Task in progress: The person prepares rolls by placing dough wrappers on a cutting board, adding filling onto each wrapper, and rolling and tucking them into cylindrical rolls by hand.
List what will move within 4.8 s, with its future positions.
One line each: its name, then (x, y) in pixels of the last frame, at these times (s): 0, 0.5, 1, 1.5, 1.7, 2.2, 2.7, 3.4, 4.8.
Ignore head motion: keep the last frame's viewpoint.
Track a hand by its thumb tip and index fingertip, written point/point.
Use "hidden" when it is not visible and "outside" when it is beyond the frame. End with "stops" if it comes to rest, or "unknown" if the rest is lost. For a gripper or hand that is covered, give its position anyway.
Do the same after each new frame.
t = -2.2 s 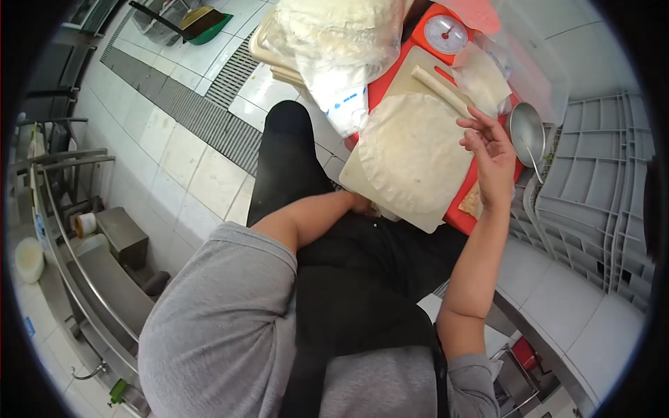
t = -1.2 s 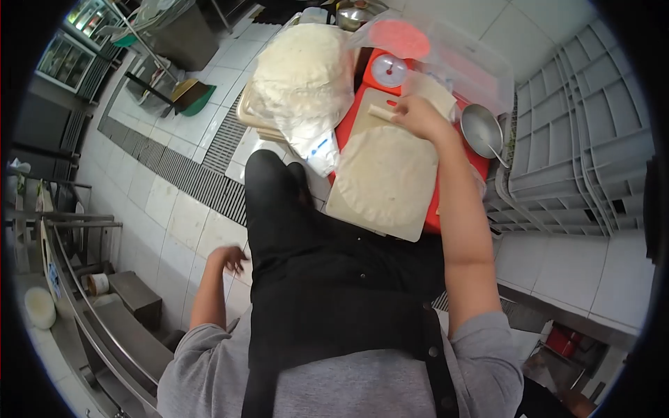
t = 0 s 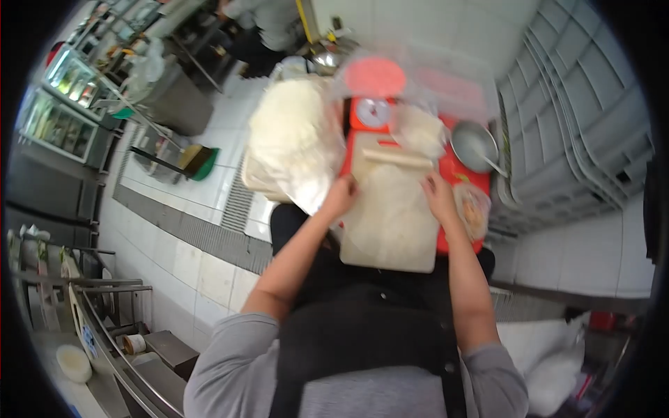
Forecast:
thin round dough wrapper: (391, 212) (414, 197) (398, 212) (392, 215) (391, 211) stops
left hand: (356, 190)/(353, 187) (375, 186)/(374, 181) (381, 169)/(383, 161) (362, 184)/(366, 169) (352, 184)/(360, 172) (398, 213)/(412, 187) (403, 227)/(415, 197) (444, 244)/(450, 228) (405, 231)/(414, 212)
right hand: (423, 181)/(427, 179) (466, 207)/(470, 206) (448, 212)/(450, 202) (419, 222)/(417, 207) (416, 212)/(413, 193) (429, 184)/(428, 175) (467, 217)/(466, 207) (462, 220)/(460, 212) (371, 70)/(365, 64)

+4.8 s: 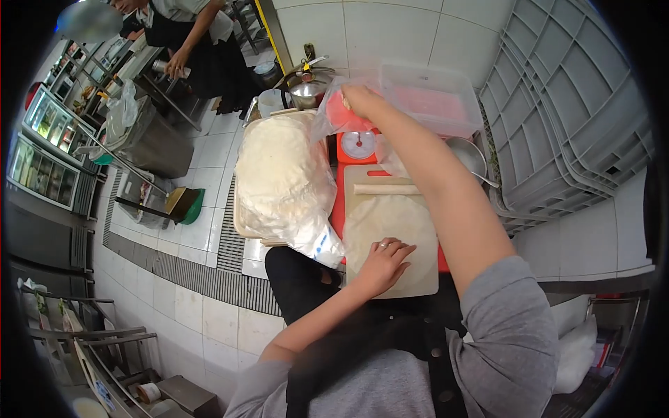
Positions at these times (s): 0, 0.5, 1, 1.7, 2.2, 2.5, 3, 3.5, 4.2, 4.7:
left hand: (407, 266)/(414, 246) (422, 274)/(433, 257) (411, 273)/(421, 258) (381, 253)/(387, 239) (402, 265)/(408, 251) (391, 267)/(397, 253) (385, 265)/(392, 252) (377, 265)/(382, 252) (387, 262)/(393, 247) (363, 253)/(367, 239)
right hand: (351, 102)/(344, 96) (376, 101)/(369, 93) (379, 98)/(377, 98) (463, 209)/(459, 203) (467, 228)/(464, 219) (463, 222)/(460, 216) (469, 227)/(468, 224) (474, 227)/(472, 224) (366, 99)/(369, 92) (363, 86)/(362, 88)

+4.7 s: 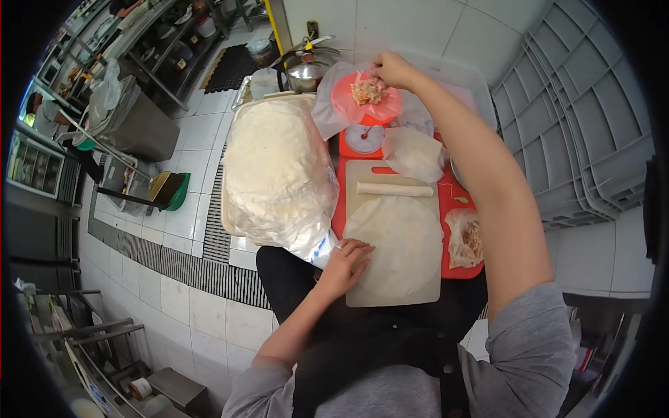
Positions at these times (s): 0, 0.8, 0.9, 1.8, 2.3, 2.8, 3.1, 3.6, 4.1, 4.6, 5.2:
portion of minced filling: (367, 92) (361, 90) (360, 92) (417, 219) (386, 252) (388, 251) (383, 250) (378, 252) (374, 251) (365, 253) (369, 255)
left hand: (368, 262)/(372, 247) (344, 101)/(342, 83) (347, 103)/(341, 88) (373, 200)/(375, 182) (386, 263)/(391, 228) (382, 265)/(393, 235) (377, 262)/(384, 238) (369, 259)/(371, 245) (365, 261)/(363, 247) stops
right hand: (376, 73)/(374, 75) (360, 104)/(359, 83) (362, 105)/(360, 78) (422, 235)/(417, 214) (398, 249)/(394, 244) (402, 254)/(399, 250) (388, 259)/(389, 242) (380, 257)/(377, 243) (368, 254)/(368, 250) (368, 259)/(367, 245) (374, 260)/(371, 250)

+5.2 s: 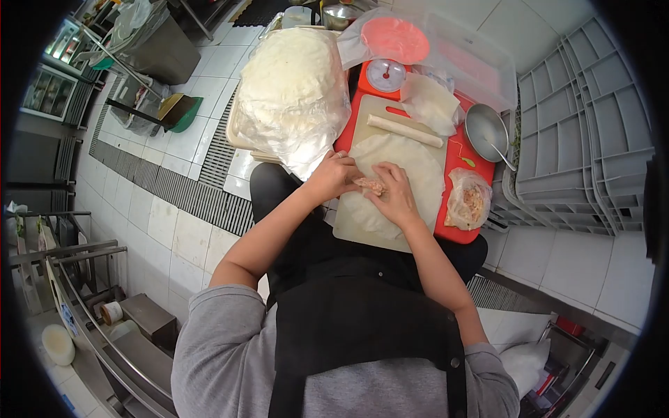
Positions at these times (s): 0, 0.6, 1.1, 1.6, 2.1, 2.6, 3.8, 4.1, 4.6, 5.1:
portion of minced filling: (367, 185) (375, 187) (376, 186) (390, 191) (392, 193) (394, 193) (402, 198) (408, 199) stops
left hand: (358, 189)/(359, 177) (366, 197)/(369, 180) (376, 196)/(377, 182) (384, 203)/(385, 187) (390, 203)/(394, 186) (394, 204)/(397, 188) (410, 210)/(412, 198) (410, 212)/(415, 198) (412, 213)/(419, 197) (418, 211)/(420, 201)
right hand: (370, 189)/(370, 178) (380, 195)/(378, 185) (378, 189)/(380, 187) (392, 194)/(394, 187) (402, 200)/(405, 186) (405, 202)/(406, 188) (417, 210)/(420, 196) (419, 209)/(423, 198) (423, 212)/(426, 209) (424, 213)/(427, 206)

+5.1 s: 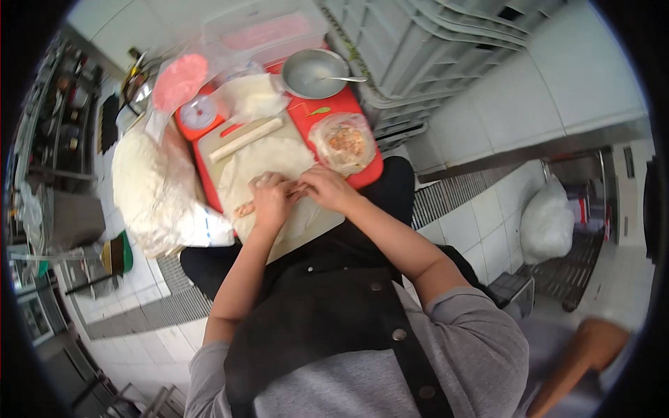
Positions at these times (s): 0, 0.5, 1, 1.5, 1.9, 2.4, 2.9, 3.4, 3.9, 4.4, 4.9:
thin round dough wrapper: (271, 187) (271, 187) (271, 187) (268, 184) (264, 168) (263, 168) (263, 170) stops
portion of minced filling: (290, 191) (284, 194) (266, 200) (266, 200) hidden hidden hidden hidden hidden hidden hidden
left hand: (301, 194)/(295, 186) (296, 202)/(284, 178) (245, 235)/(220, 217) (269, 234)/(263, 214) (244, 184)/(233, 167) (249, 198)/(248, 186) (253, 212)/(249, 200) (246, 216)/(245, 204) (268, 213)/(248, 200) (288, 205)/(268, 189) (293, 201)/(279, 184)
right hand: (307, 191)/(303, 185) (314, 188)/(309, 181) (307, 210)/(302, 199) (287, 207)/(285, 202) (269, 145)/(262, 139) (263, 192)/(257, 189) (265, 199)/(259, 195) (264, 210)/(252, 198) (287, 206)/(268, 190) (289, 201)/(272, 185) (298, 189)/(289, 180)

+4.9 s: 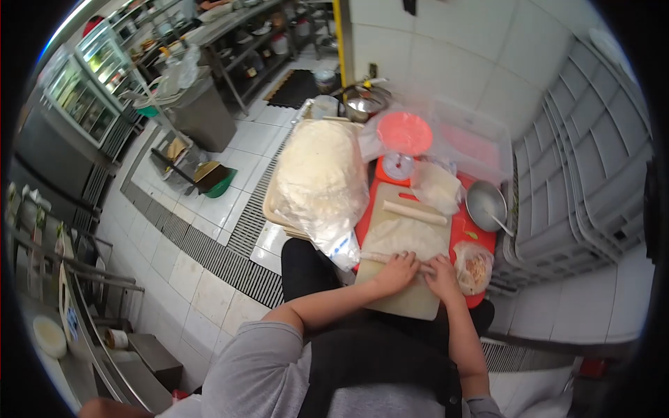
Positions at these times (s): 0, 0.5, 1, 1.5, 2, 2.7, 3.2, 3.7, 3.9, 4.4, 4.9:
thin round dough wrapper: (405, 246) (409, 245) (408, 245) (410, 247) (413, 246) (411, 256) (415, 257) (415, 257) (415, 257) (409, 256) (415, 258)
left hand: (414, 280)/(415, 262) (415, 276)/(420, 262) (415, 274)/(422, 264) (409, 273)/(415, 254) (398, 276)/(400, 258) (384, 261)/(384, 248) (386, 244)/(390, 226) (391, 253)/(396, 238) (377, 245)/(382, 235) (367, 237)/(373, 232) (384, 255)/(394, 244)
right hand: (426, 276)/(425, 265) (430, 276)/(428, 265) (437, 274)/(434, 267) (430, 276)/(426, 262) (415, 282)/(411, 261) (424, 282)/(421, 272) (464, 196)/(467, 190) (480, 195)/(476, 204) (476, 198)/(460, 202) (375, 266)/(377, 244) (398, 259)/(395, 239)

